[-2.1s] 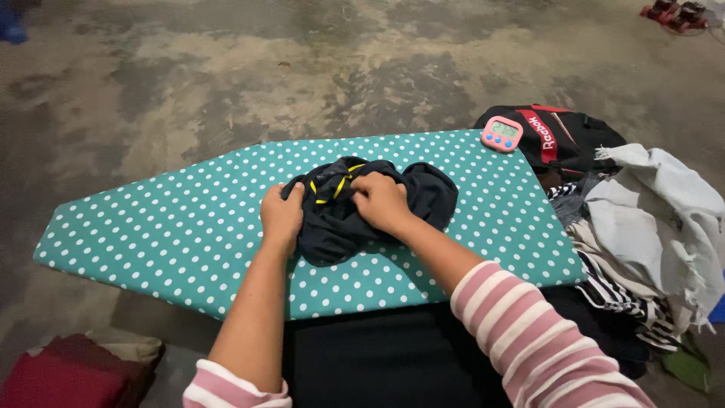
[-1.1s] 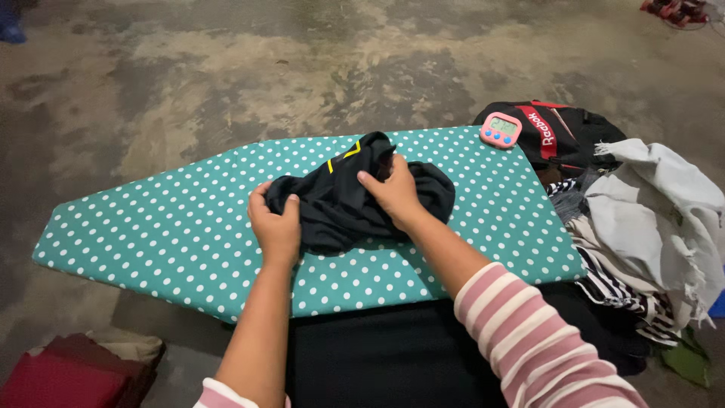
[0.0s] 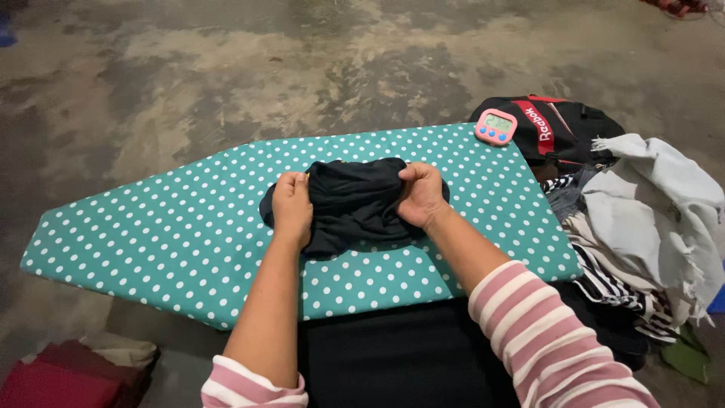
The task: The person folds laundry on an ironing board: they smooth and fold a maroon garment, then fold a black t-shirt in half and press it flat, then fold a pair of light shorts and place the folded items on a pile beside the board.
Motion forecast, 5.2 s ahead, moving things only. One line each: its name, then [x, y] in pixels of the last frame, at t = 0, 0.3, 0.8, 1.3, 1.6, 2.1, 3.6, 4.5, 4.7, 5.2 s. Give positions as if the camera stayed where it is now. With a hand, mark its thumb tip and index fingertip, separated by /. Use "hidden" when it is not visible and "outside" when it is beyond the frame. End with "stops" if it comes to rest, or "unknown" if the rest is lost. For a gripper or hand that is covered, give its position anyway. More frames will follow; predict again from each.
black t-shirt with yellow print: [356, 207] [355, 205] [355, 205] [355, 203] [357, 207] [361, 198] [354, 185] [332, 132] [347, 157] [337, 226]
left hand: [302, 175]/[309, 178] [305, 178]/[310, 181] [299, 180]/[306, 184] [306, 181]/[310, 182] [315, 180]/[317, 170] [345, 185]/[336, 173] [295, 189]/[257, 186] [127, 75]/[145, 82] [156, 92]/[163, 121] [228, 201]/[209, 223]
right hand: [405, 175]/[387, 170] [392, 157]/[398, 143] [366, 175]/[367, 173] [381, 164]/[382, 144] [366, 165]/[363, 166] [377, 141]/[369, 140] [368, 147]/[365, 143] [539, 24]/[535, 31] [571, 1]/[559, 20] [439, 132]/[448, 154]

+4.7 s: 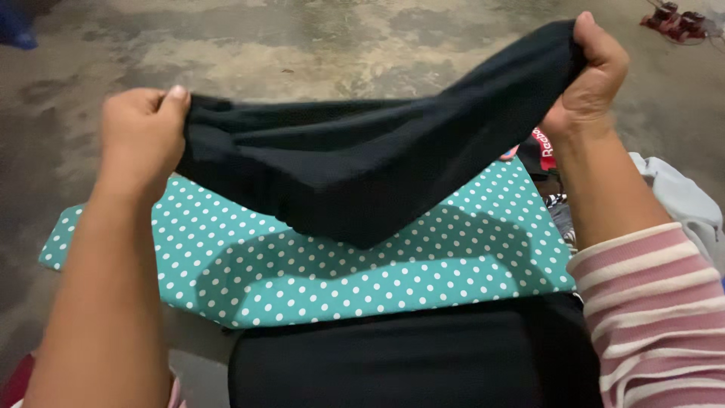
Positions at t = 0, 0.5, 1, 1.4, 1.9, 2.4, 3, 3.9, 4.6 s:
black t-shirt with yellow print: [362, 159] [347, 228] [351, 32] [332, 171] [332, 174] [327, 174] [328, 170] [331, 173] [336, 173]
left hand: [182, 91]/[186, 119] [241, 200]/[221, 221] outside [219, 173]/[203, 169] [282, 192]/[276, 177] [413, 189]/[413, 175] [412, 205]/[416, 196] [323, 198]/[303, 178] [218, 185]/[208, 186]
right hand: [582, 18]/[570, 35] [449, 139]/[457, 160] outside [456, 194]/[453, 189] [442, 194]/[444, 174] [439, 184]/[440, 181] [459, 175]/[458, 171] [441, 185]/[450, 186] [444, 149]/[432, 158]

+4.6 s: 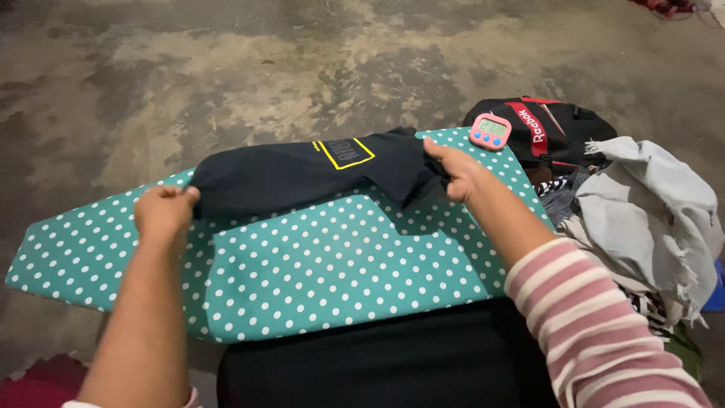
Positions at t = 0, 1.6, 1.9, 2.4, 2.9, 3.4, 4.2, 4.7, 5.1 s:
black t-shirt with yellow print: [317, 173] [281, 40] [323, 165] [331, 162] [324, 196] [324, 197] [323, 195] [325, 195] [328, 190]
left hand: [194, 192]/[185, 194] [38, 50]/[22, 26] [148, 168]/[158, 153] [171, 197]/[173, 188] [199, 231]/[204, 232] [268, 202]/[251, 183] [248, 221]/[245, 202] [184, 247]/[216, 222] [199, 236]/[211, 213]
right hand: [427, 142]/[415, 153] outside [456, 140]/[455, 149] [468, 159]/[458, 152] [454, 210]/[450, 222] [411, 172]/[417, 162] [449, 192]/[429, 187] [444, 213]/[422, 199] [448, 192]/[437, 189]

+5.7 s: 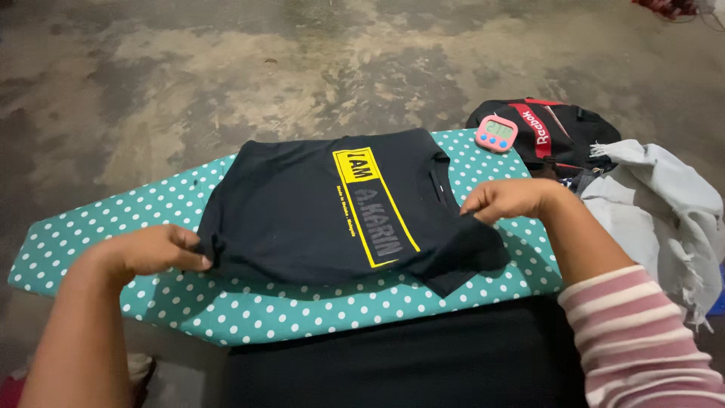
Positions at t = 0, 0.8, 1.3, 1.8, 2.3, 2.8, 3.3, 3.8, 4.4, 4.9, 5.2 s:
black t-shirt with yellow print: [338, 210] [325, 186] [329, 192] [330, 191] [329, 210] [337, 214] [334, 217] [337, 216] [328, 213] stops
left hand: [209, 258]/[202, 257] [192, 207]/[179, 206] [199, 227]/[188, 213] [224, 212]/[207, 210] [216, 231]/[206, 226] [251, 202]/[229, 195] [243, 206]/[250, 181] [261, 193]/[256, 183] [193, 173]/[180, 163] [318, 205]/[308, 179] [223, 193]/[197, 180]
right hand: [475, 222]/[462, 225] [449, 175]/[464, 188] [455, 193]/[464, 195] [419, 181]/[437, 171] [426, 198]/[447, 178] [377, 187]/[389, 163] stops

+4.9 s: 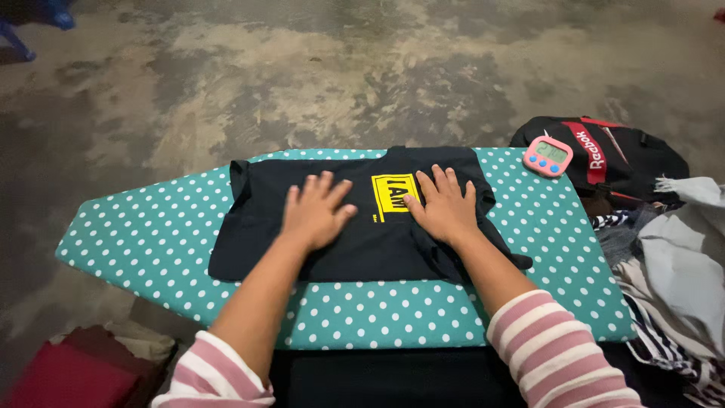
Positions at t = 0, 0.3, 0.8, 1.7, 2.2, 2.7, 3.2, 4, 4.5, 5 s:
black t-shirt with yellow print: [360, 218] [359, 220] [360, 223] [370, 224] [364, 223] [361, 233] [365, 231] [360, 230] [354, 230] [361, 228]
left hand: [350, 209]/[342, 181] [259, 187]/[235, 173] [247, 175]/[228, 169] [246, 180]/[255, 152] [227, 183]/[233, 177] [222, 214]/[230, 214] [357, 196]/[357, 191] [402, 213]/[398, 204] [404, 214]/[403, 200] [338, 213]/[320, 191]
right hand: [408, 199]/[422, 172] [409, 199]/[422, 173] [448, 167]/[463, 153] [463, 161]/[476, 156] [486, 168]/[487, 145] [477, 192]/[477, 181] [469, 185]/[483, 173] [477, 194]/[473, 181] [456, 201]/[461, 181] [406, 214]/[411, 188]

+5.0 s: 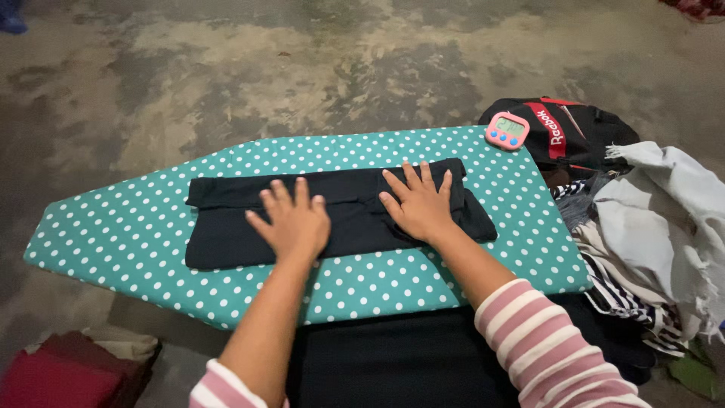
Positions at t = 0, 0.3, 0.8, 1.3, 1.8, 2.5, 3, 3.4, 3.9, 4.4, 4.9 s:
black t-shirt with yellow print: [342, 213] [342, 213] [343, 213] [379, 209] [379, 212] [389, 210] [389, 200] [410, 198] stops
left hand: [317, 200]/[298, 179] [241, 196]/[210, 186] [230, 190]/[211, 191] [342, 189]/[327, 177] [318, 191]/[313, 181] [316, 200]/[310, 180] [337, 182]/[331, 160] [365, 180]/[361, 159] [389, 197]/[380, 174] stops
right hand: [384, 197]/[387, 172] [384, 197]/[387, 173] [384, 198]/[388, 173] [383, 199]/[389, 173] [383, 195]/[390, 169] [338, 202]/[348, 175] [381, 162]/[382, 141] [446, 162]/[449, 142] [433, 176]/[448, 155] [459, 160]/[459, 148] [392, 197]/[400, 171]

